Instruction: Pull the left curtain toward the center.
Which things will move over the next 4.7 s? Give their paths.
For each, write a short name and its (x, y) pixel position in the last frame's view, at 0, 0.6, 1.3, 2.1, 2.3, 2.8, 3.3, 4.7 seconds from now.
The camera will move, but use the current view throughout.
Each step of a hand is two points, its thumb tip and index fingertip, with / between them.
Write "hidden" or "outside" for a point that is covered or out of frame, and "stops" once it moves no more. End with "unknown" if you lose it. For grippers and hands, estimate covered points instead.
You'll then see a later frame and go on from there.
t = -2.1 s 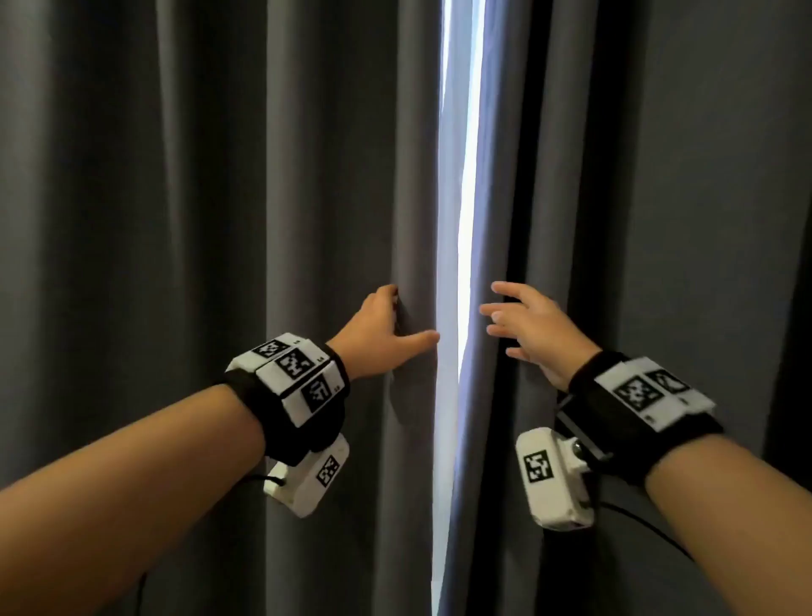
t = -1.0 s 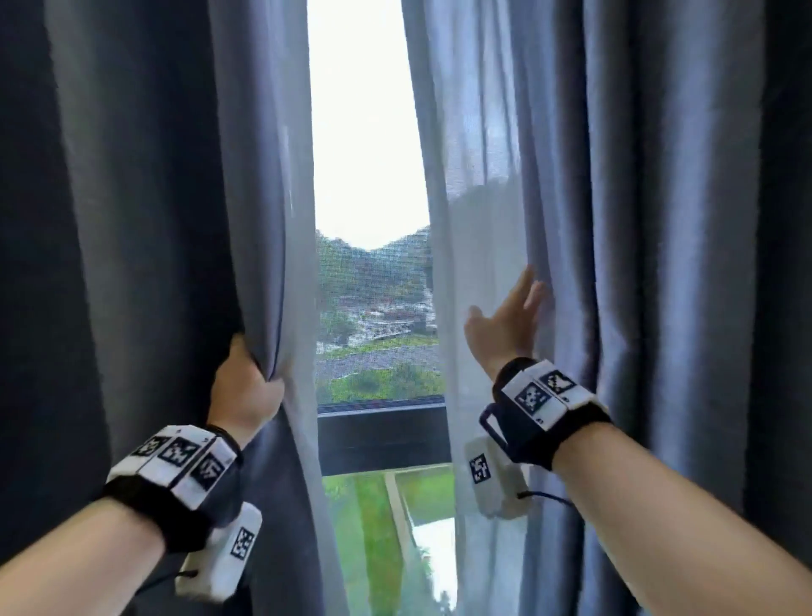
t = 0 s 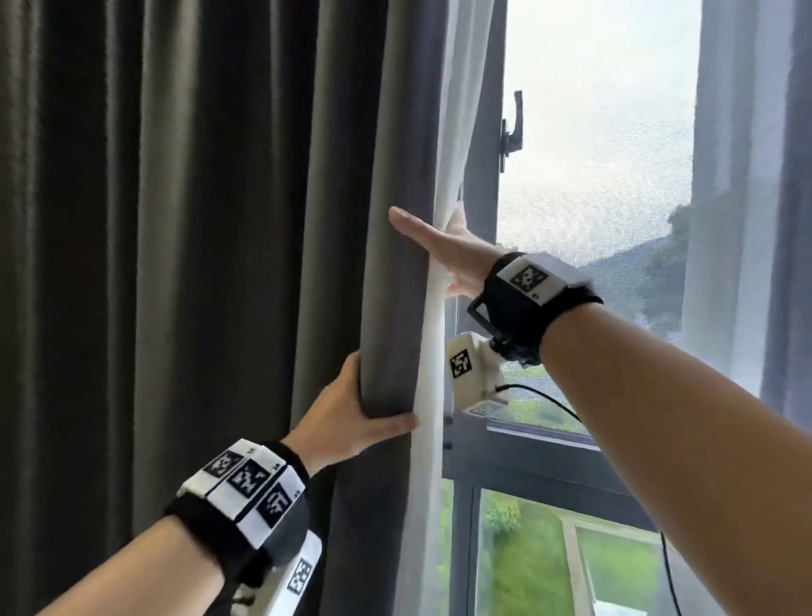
gray curtain with white lining: (266, 292) (217, 286) (142, 261) (39, 279) (67, 270) (112, 246) (86, 253) outside
left hand: (419, 420)/(384, 350) (340, 407)/(328, 375) (113, 369)/(96, 356) (35, 368)/outside (21, 356)/(11, 338) (63, 354)/(52, 338) (61, 350)/(40, 350) outside
right hand: (379, 207)/(456, 204) (343, 208)/(415, 214) (156, 213)/(247, 230) outside (35, 208)/(58, 216) (184, 217)/(262, 228) (62, 197)/(147, 206) outside

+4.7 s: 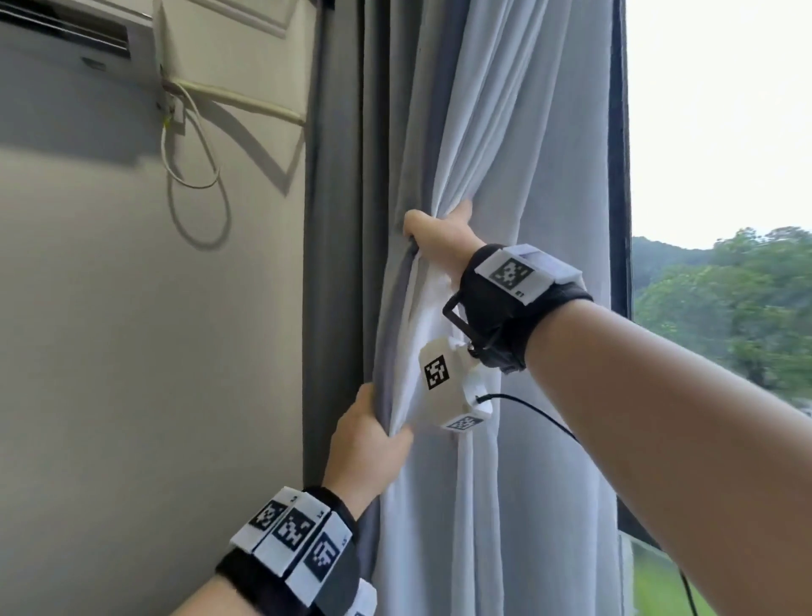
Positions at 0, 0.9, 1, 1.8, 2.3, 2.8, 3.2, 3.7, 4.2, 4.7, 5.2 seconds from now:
gray curtain with white lining: (412, 305) (422, 285) (415, 286) (355, 290) (312, 301) (327, 307) (341, 295) (327, 296) (319, 292) (329, 284) (334, 284)
left hand: (407, 421)/(393, 389) (386, 377)/(383, 366) (380, 377)/(376, 367) (319, 371)/(314, 367) (303, 368)/(299, 351) (311, 366)/(295, 346) (322, 364)/(313, 351) (307, 358)/(296, 351) (308, 350)/(298, 341) (323, 337)/(300, 307) (324, 338)/(301, 309)
right hand: (402, 223)/(462, 204) (423, 233)/(514, 209) (413, 237)/(499, 216) (331, 267)/(383, 249) (275, 268)/(317, 258) (298, 274)/(339, 259) (341, 255)/(399, 244) (294, 264)/(348, 247) (283, 264)/(325, 242) (309, 265)/(341, 233) (309, 255)/(343, 238)

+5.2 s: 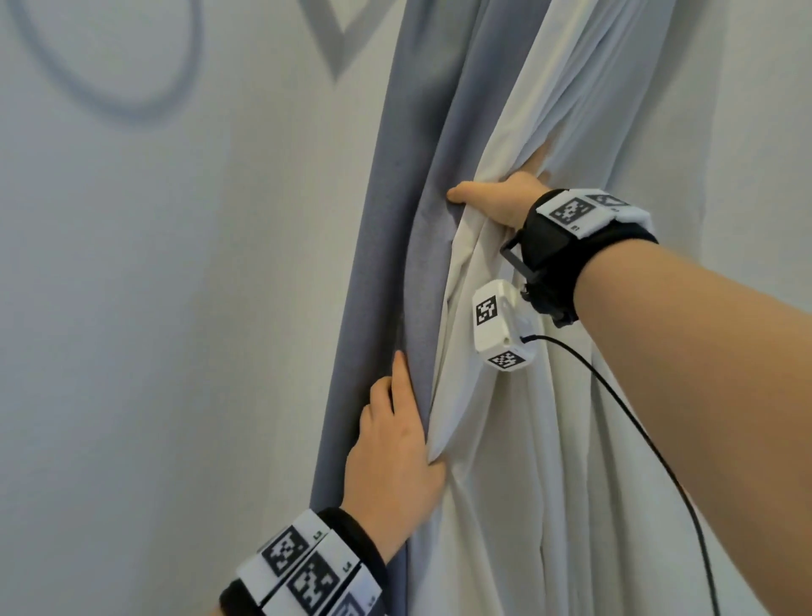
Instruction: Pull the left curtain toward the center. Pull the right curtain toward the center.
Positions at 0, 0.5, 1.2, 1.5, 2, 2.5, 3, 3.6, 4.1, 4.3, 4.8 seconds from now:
gray curtain with white lining: (450, 286) (436, 306) (518, 383) (634, 449) (695, 587) (695, 587) (695, 587) hidden hidden hidden hidden
left hand: (454, 442)/(401, 342) (437, 430)/(386, 344) outside/(544, 492) outside unknown
right hand: (441, 191)/(512, 174) (444, 202)/(462, 207) (656, 271)/(685, 226) outside unknown

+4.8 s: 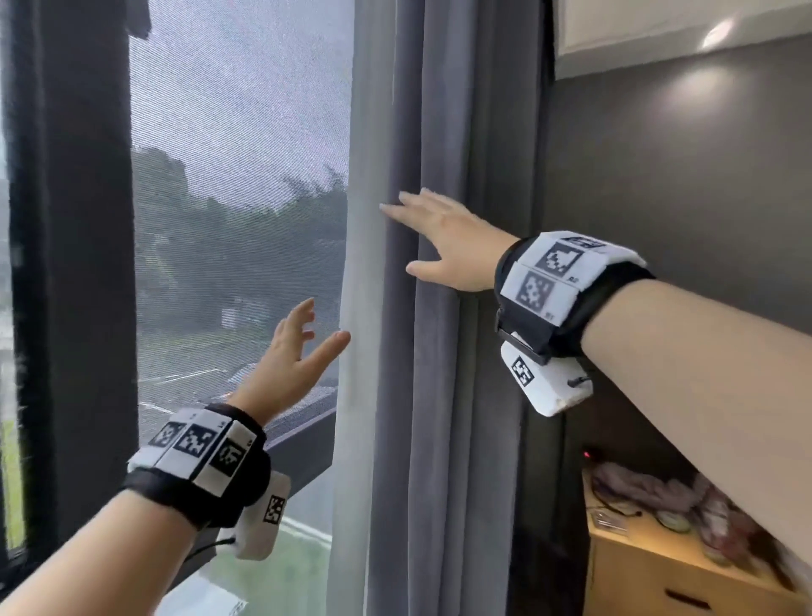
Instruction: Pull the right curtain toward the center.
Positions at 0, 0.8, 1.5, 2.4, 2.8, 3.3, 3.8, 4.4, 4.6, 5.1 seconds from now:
gray curtain with white lining: (438, 318) (513, 297) (527, 299) (500, 279) (515, 291) (506, 292) (497, 301) (498, 301) (506, 302) (535, 293)
left hand: (346, 334)/(317, 297) (499, 382)/(473, 338) (491, 365)/(516, 334) (456, 284)/(434, 258) (537, 354)/(522, 325) (513, 338)/(501, 301) (493, 347)/(473, 326) (525, 356)/(512, 321) (532, 352)/(521, 318) (551, 343)/(545, 318)
right hand: (409, 263)/(383, 200) (456, 259)/(424, 242) (511, 317)/(473, 266) (527, 284)/(495, 257) (526, 269)/(485, 230) (526, 266)/(510, 256) (511, 278)/(489, 255) (514, 279)/(475, 263) (523, 286)/(500, 267) (541, 283)/(531, 269)

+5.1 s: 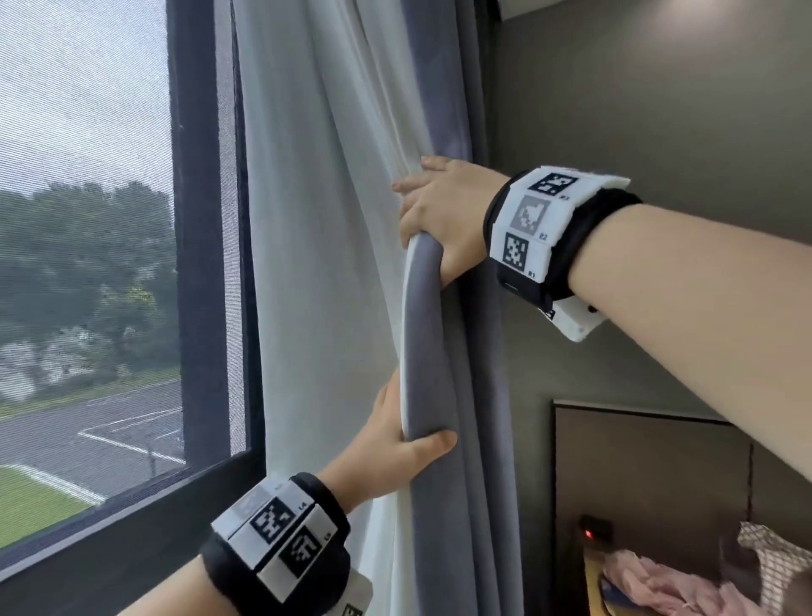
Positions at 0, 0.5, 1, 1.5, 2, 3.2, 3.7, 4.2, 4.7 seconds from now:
gray curtain with white lining: (387, 305) (424, 294) (437, 297) (444, 286) (421, 291) (503, 281) (511, 281) (497, 283) (488, 298)
left hand: (452, 432)/(435, 365) (452, 369)/(395, 324) (433, 360)/(407, 338) (500, 374)/(485, 326) (477, 367)/(459, 318) (509, 327)/(480, 310) (554, 324)/(528, 299) (519, 311)/(498, 293) (468, 311)/(429, 309)
right hand: (425, 280)/(408, 248) (468, 277)/(454, 255) (480, 271)/(467, 259) (477, 273)/(433, 207) (465, 287)/(440, 261) (514, 284)/(479, 241) (514, 277)/(476, 271) (514, 287)/(497, 278) (510, 292)/(492, 279)

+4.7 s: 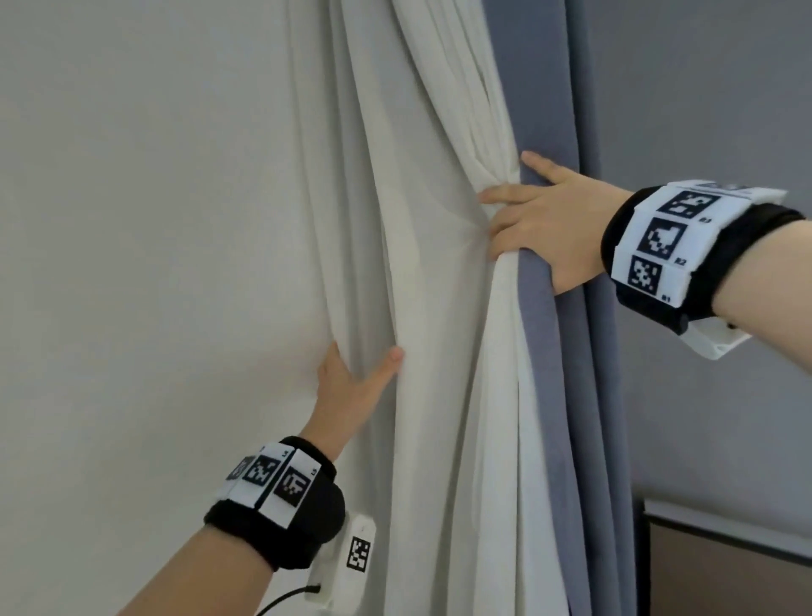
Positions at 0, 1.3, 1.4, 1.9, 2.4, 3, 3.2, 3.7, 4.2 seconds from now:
gray curtain with white lining: (476, 305) (512, 279) (515, 274) (518, 266) (546, 267) (526, 259) (514, 257) (520, 277) (528, 291)
left hand: (403, 346)/(342, 331) (572, 343)/(519, 309) (571, 338)/(514, 308) (574, 319)/(515, 304) (594, 319)/(523, 301) (588, 323)/(554, 321) (549, 329)/(528, 321) (571, 326)/(527, 301) (573, 380)/(528, 340)
right hand: (535, 288)/(490, 257) (551, 272)/(491, 216) (554, 272)/(497, 218) (569, 274)/(527, 228) (584, 269)/(556, 221) (524, 203)/(587, 176) (517, 205)/(564, 188) (533, 209)/(562, 190) (557, 279)/(594, 259)

